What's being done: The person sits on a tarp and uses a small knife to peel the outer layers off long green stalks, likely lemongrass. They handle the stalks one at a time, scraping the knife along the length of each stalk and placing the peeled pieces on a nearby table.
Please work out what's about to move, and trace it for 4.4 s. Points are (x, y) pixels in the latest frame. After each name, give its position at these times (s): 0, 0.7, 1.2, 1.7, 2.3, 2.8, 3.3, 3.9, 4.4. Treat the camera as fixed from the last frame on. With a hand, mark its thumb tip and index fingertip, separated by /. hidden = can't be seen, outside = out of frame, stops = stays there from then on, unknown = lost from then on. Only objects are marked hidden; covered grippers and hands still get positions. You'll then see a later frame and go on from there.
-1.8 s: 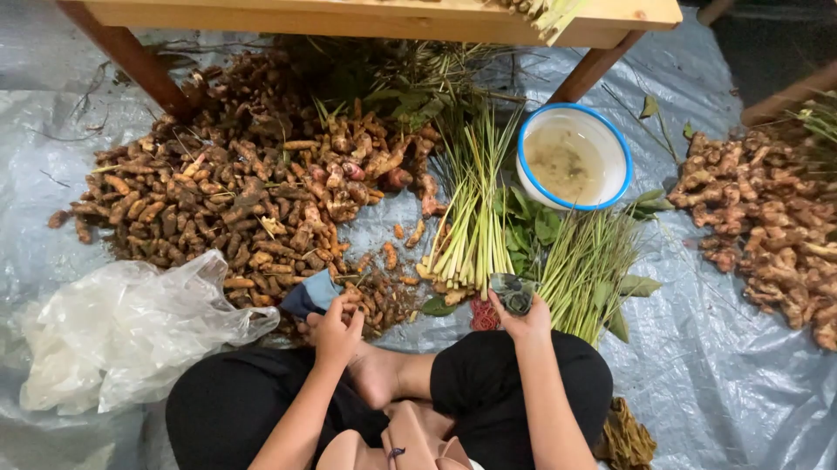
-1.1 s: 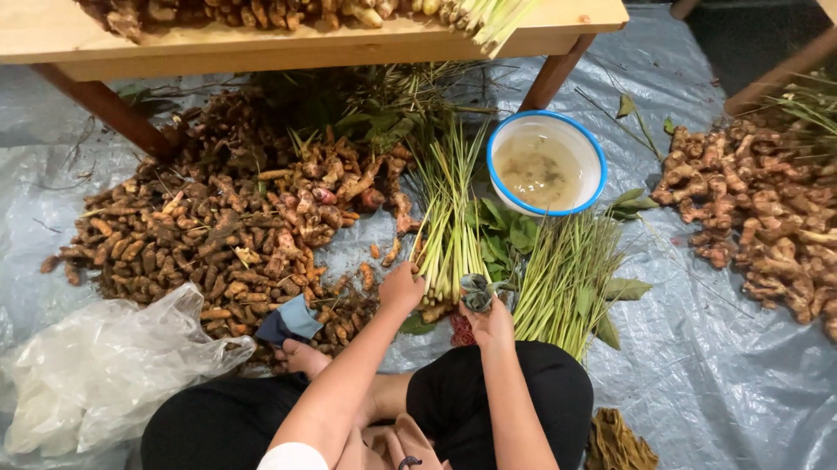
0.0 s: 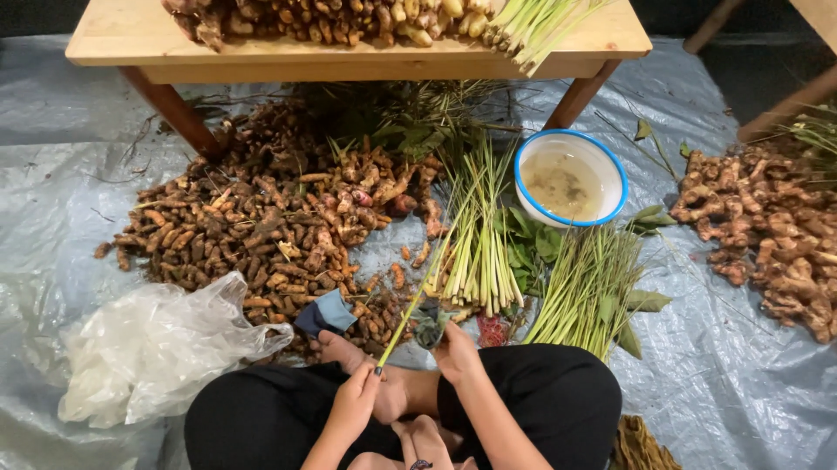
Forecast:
dark grey-green cloth: (429, 325) (454, 285) (506, 232) (496, 253) (471, 265) (413, 336) (413, 362) (400, 370) (393, 369)
long lemongrass stalk with forked leaves: (418, 298) (428, 317) (421, 322) (398, 279) (475, 249) (431, 220) (324, 223) (274, 242) (240, 245)
left hand: (376, 375)/(382, 380) (371, 399)/(371, 414) (325, 420)/(330, 434) (332, 385)/(342, 399) (402, 368)/(418, 374) (415, 355)/(414, 369) (387, 331)/(399, 325) (369, 328)/(374, 329) (345, 326)/(353, 323)
right hand: (440, 317)/(428, 315) (460, 277)/(450, 271) (513, 229)/(507, 219) (503, 254)/(500, 251) (475, 259)/(480, 246) (427, 327)/(413, 332) (421, 351)/(420, 364) (411, 353)/(424, 372) (395, 362)/(394, 368)

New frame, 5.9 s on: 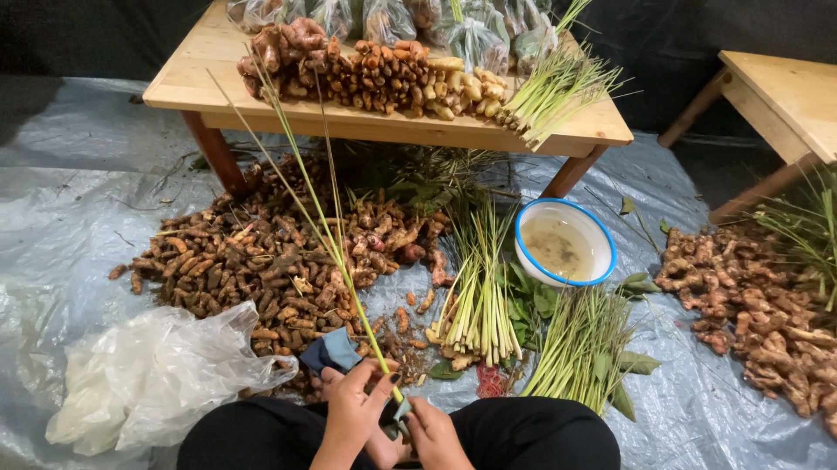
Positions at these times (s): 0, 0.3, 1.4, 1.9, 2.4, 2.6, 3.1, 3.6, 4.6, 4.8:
dark grey-green cloth: (399, 418) (414, 420) (400, 424) (430, 406) (417, 408) (415, 398) (486, 306) (531, 260) (403, 409) (415, 391)
long lemongrass stalk with forked leaves: (340, 261) (394, 248) (374, 249) (401, 268) (461, 308) (463, 319) (453, 347) (461, 345) (450, 325) (449, 339)
left hand: (392, 375)/(396, 366) (414, 397)/(429, 389) (398, 386)/(413, 388) (388, 410)/(394, 413) (403, 430)/(400, 444) (395, 435)/(392, 448) (361, 459)/outside outside (393, 435)/(395, 441) (383, 440)/(374, 454)
right hand: (407, 413)/(402, 408) (412, 406)/(412, 420) (405, 412)/(415, 427) (441, 403)/(424, 396) (424, 406)/(421, 403) (426, 393)/(424, 401) (496, 302)/(488, 298) (536, 252)/(537, 247) (412, 398)/(405, 399) (421, 378)/(417, 384)

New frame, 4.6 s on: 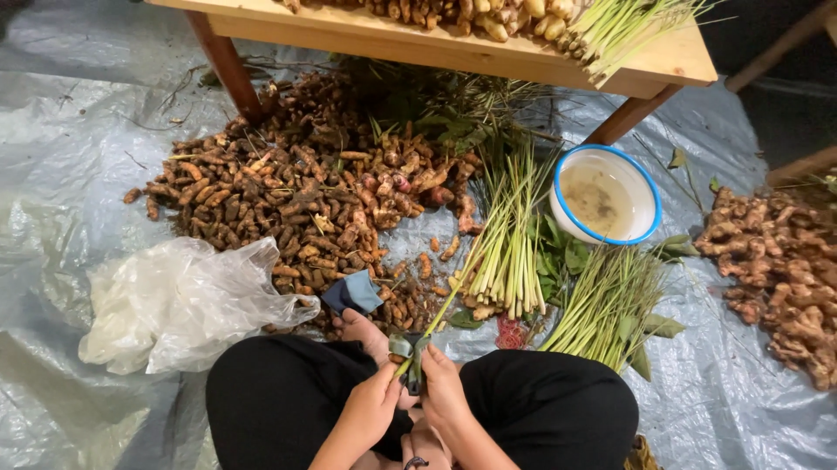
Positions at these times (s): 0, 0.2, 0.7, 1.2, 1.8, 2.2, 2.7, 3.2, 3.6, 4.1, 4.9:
dark grey-green cloth: (411, 355) (424, 339) (423, 332) (498, 283) (475, 321) (464, 320) (440, 354) (417, 368) (407, 381) (423, 363) (416, 367)
long lemongrass stalk with forked leaves: (464, 277) (462, 291) (456, 284) (463, 312) (437, 303) (486, 284) (486, 245) (401, 229) (317, 194) (365, 171) (370, 206)
left hand: (399, 379)/(401, 384) (390, 384)/(380, 396) (407, 369)/(409, 371) (361, 398)/(371, 405) (376, 381)/(384, 387) (434, 369)/(439, 358) (432, 377)/(427, 392) (419, 335)/(438, 336) (382, 301)/(392, 304) (417, 328)/(423, 324) (416, 330)/(417, 325)
right hand: (420, 346)/(413, 346) (430, 328)/(426, 333) (434, 319)/(431, 319) (510, 274)/(499, 265) (491, 314)/(478, 303) (477, 313)/(463, 304) (450, 338)/(437, 331) (421, 357)/(408, 359) (413, 372)/(403, 376) (426, 354)/(412, 359) (422, 355)/(440, 375)

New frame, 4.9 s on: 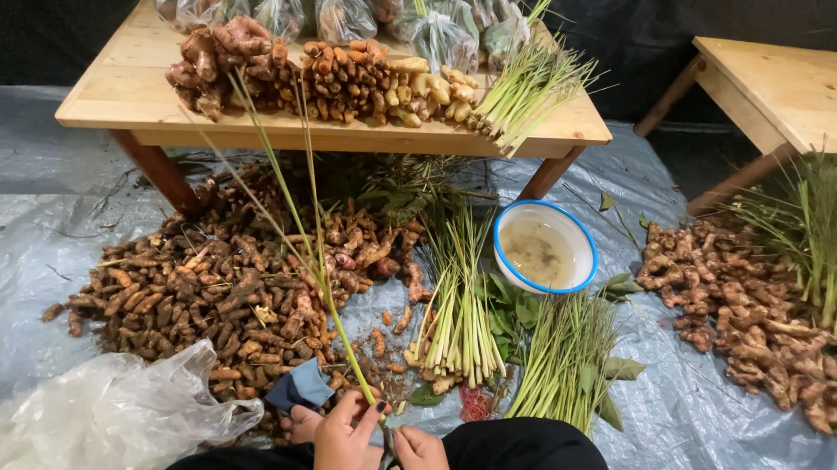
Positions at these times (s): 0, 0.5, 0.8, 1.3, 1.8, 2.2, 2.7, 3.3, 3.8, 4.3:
dark grey-green cloth: (388, 444) (442, 381) (477, 340) (515, 159) (486, 205) (434, 403) (502, 368) (471, 363) stops
long lemongrass stalk with forked leaves: (323, 281) (411, 265) (539, 185) (555, 94) hidden hidden hidden hidden hidden hidden
slender lemongrass stalk: hidden hidden hidden hidden hidden hidden hidden (419, 303) (429, 285) (402, 316)
left hand: (379, 404)/(381, 399) (412, 406)/(409, 397) (366, 402)/(365, 380) (350, 415)/(344, 402) (355, 409)/(352, 403) (350, 398)/(352, 389) (351, 402)/(351, 391) (398, 343)/(399, 340) (402, 332)/(401, 329) (355, 389)/(361, 394)
right hand: (393, 429)/(414, 449) (403, 433)/(398, 423) (490, 329)/(477, 332) (534, 147)/(525, 170) (483, 188)/(488, 195) (438, 391)/(425, 393) (511, 357)/(506, 356) (481, 351)/(475, 355) (489, 361)/(479, 357) (482, 360)/(477, 362)

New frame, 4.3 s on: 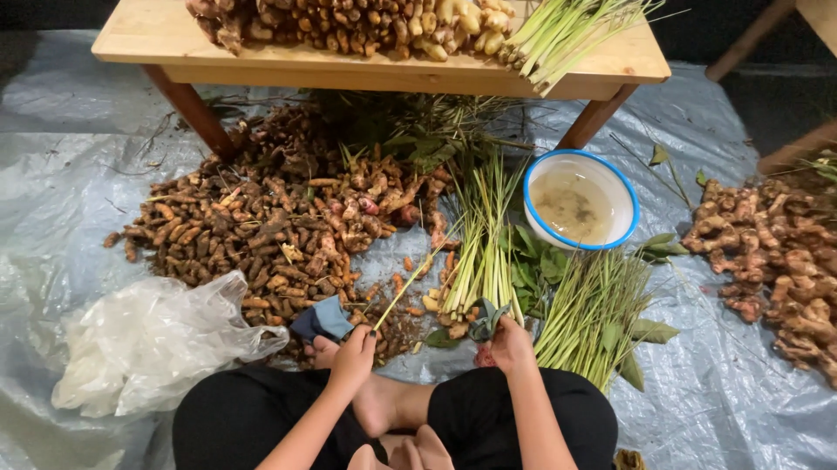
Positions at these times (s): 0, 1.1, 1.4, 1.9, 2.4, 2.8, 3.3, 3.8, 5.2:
dark grey-green cloth: (487, 319) (457, 303) (489, 270) (554, 260) (421, 341) (443, 310) (453, 305) (432, 348) (434, 361)
slender lemongrass stalk: (421, 268) (448, 314) (448, 315) (409, 292) (450, 249) (469, 275) (470, 284) (422, 223) (307, 217)
left hand: (372, 334)/(379, 339) (374, 393)/(387, 400) (364, 403)/(374, 415) (329, 391)/(344, 398) (406, 343)/(418, 346) (413, 355)/(431, 349) (432, 367)/(435, 376) (408, 334)/(415, 326) (396, 306)/(405, 302)
right hand: (502, 316)/(496, 318) (461, 293)/(458, 287) (495, 261)/(494, 259) (561, 261)/(556, 251) (428, 333)/(423, 334) (452, 303)/(447, 295) (472, 292)/(462, 283) (442, 335)/(429, 338) (444, 341)/(453, 362)

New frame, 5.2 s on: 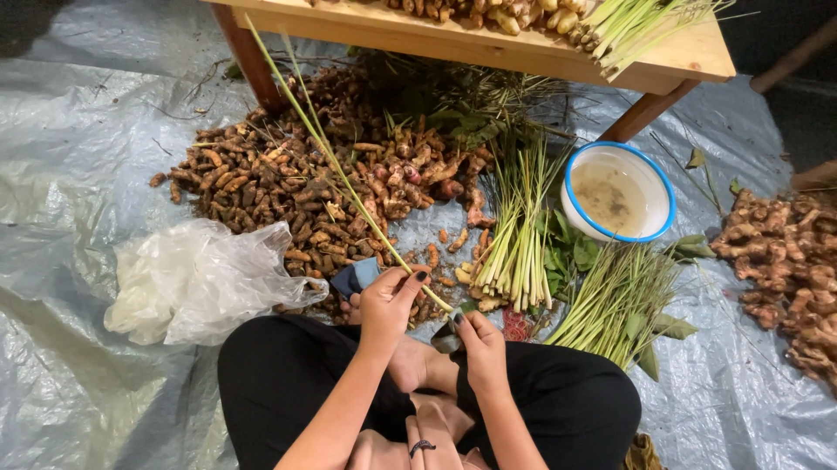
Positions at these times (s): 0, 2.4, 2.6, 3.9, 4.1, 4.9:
dark grey-green cloth: (449, 334) (625, 128) (624, 123) (506, 310) (504, 316) (488, 309)
slender lemongrass stalk: (343, 176) (671, 25) (673, 21) hidden hidden hidden
thin lemongrass stalk: hidden hidden hidden hidden (488, 229) (446, 261)
left hand: (422, 275)/(430, 272) (396, 323)/(397, 326) (401, 328)/(398, 319) (453, 282)/(455, 269) (472, 269)/(467, 266) (404, 313)/(412, 320)
right hand: (460, 317)/(467, 337) (630, 87)/(641, 106) (630, 90)/(641, 105) (529, 305)/(528, 305) (529, 309)/(523, 309) (511, 298)/(499, 293)

